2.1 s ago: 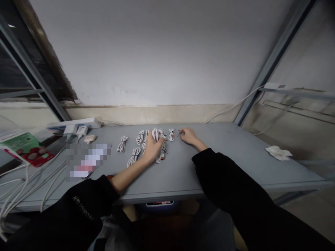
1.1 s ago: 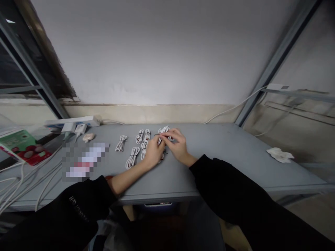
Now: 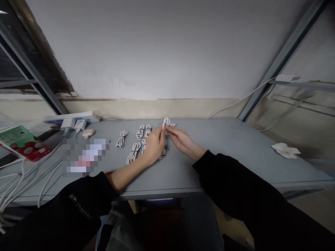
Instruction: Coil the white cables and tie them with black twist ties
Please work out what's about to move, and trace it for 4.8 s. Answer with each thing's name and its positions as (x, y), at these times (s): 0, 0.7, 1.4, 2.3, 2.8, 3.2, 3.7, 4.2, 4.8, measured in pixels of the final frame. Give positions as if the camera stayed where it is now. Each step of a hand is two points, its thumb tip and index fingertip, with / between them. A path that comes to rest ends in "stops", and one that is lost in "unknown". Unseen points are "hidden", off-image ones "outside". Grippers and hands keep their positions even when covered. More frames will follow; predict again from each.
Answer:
coiled white cable: (165, 127) (167, 128) (169, 132) (171, 132) (168, 132) (165, 129) (165, 131) stops
left hand: (165, 129)/(170, 127) (165, 131)/(169, 123) (167, 130)/(166, 128) (164, 132)/(167, 130) (164, 130)/(166, 131) (161, 128)/(163, 129) (163, 127)/(163, 128) (168, 130)/(165, 129) (166, 134)/(165, 133)
right hand: (166, 126)/(166, 126) (164, 130)/(164, 129) (166, 128)/(164, 127) (166, 127)/(166, 127) (166, 125)/(165, 127) (165, 125)/(164, 122) (164, 128)/(161, 124) (165, 127)/(162, 123) (163, 129)/(159, 126)

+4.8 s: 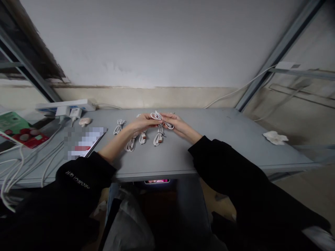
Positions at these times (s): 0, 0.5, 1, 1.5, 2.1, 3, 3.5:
coiled white cable: (162, 120) (161, 121) (162, 117) (159, 117) (161, 120) (167, 124) (167, 124)
right hand: (160, 117)/(156, 114) (160, 119)/(156, 115) (162, 114)/(159, 111) (160, 116)/(157, 113) (160, 117)/(158, 118) (162, 118)/(162, 119) (163, 119)/(163, 121)

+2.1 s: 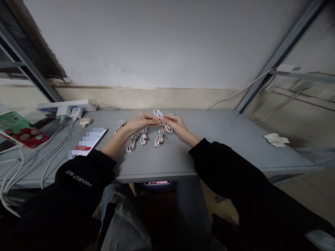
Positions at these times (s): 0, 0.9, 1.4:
coiled white cable: (162, 121) (167, 125) (168, 125)

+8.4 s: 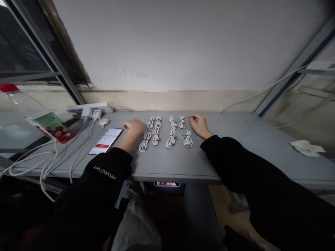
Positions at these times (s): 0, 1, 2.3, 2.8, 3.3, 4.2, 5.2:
coiled white cable: hidden (153, 115) (174, 117) (174, 118) (174, 119) (175, 117) (177, 118)
left hand: (142, 129)/(138, 126) (158, 107)/(156, 113) (173, 123)/(173, 119) (175, 124)/(173, 121) (176, 122)/(173, 121) (173, 122)/(172, 121) (178, 122)/(174, 119)
right hand: (189, 117)/(187, 119) (190, 117)/(187, 119) (177, 124)/(175, 122) (179, 122)/(175, 122) (179, 122)/(177, 123) stops

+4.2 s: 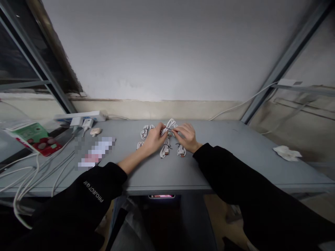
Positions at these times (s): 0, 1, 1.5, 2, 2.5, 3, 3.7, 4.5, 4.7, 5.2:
coiled white cable: (169, 128) (170, 130) (170, 131) (168, 129) (170, 128) (170, 127) (168, 128) (163, 126) (151, 121) (135, 127)
black twist tie: (170, 129) (170, 133) (172, 134) (171, 133) (171, 131) (172, 129) (170, 132) (171, 130) (172, 127) (186, 124)
left hand: (167, 132)/(166, 130) (171, 131)/(167, 128) (172, 131)/(170, 129) (168, 129)/(165, 132) (168, 128)/(166, 131) (167, 128)/(165, 131) (168, 129)/(168, 131) (167, 124)/(167, 124) (155, 119)/(154, 119) (136, 130)/(135, 134)
right hand: (172, 130)/(172, 133) (172, 129)/(172, 132) (172, 129)/(170, 129) (171, 129)/(170, 131) (169, 130)/(170, 133) (169, 129)/(168, 132) (169, 129)/(168, 131) (171, 129)/(171, 131) (176, 125)/(177, 128) (192, 126)/(191, 128)

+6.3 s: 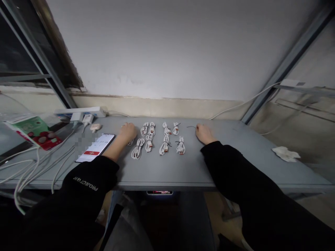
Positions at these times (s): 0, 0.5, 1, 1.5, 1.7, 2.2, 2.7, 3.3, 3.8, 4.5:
coiled white cable: (144, 129) (144, 129) (146, 128) (151, 116) (160, 122) (171, 130) stops
left hand: (133, 130)/(132, 128) (146, 125)/(142, 122) (142, 130)/(142, 127) (150, 119)/(151, 114) (159, 124)/(161, 120) (171, 136)/(172, 127) (171, 137)/(171, 129) (171, 137)/(173, 130) (169, 135)/(171, 128) (170, 133)/(172, 128)
right hand: (198, 128)/(196, 130) (196, 128)/(197, 129) (194, 128)/(195, 128) (188, 122)/(188, 119) (179, 125)/(179, 123) (171, 132)/(174, 132) (172, 133)/(174, 132) (172, 134)/(173, 135) (174, 130)/(172, 132) (176, 131)/(171, 134)

